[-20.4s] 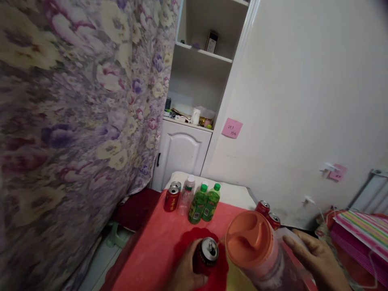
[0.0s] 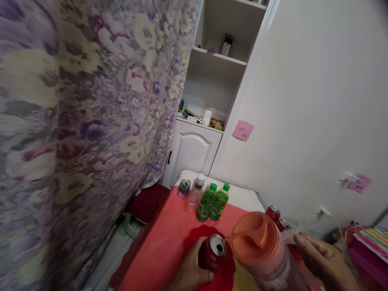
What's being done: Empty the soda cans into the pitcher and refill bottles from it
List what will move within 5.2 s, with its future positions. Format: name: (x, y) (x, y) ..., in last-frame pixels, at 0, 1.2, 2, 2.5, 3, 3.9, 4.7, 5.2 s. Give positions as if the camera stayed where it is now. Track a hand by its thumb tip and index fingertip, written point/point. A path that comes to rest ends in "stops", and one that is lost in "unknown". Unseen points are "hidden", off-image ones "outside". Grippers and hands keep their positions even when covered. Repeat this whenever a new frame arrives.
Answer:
right hand: (292, 236)/(297, 257) (293, 231)/(309, 259) stops

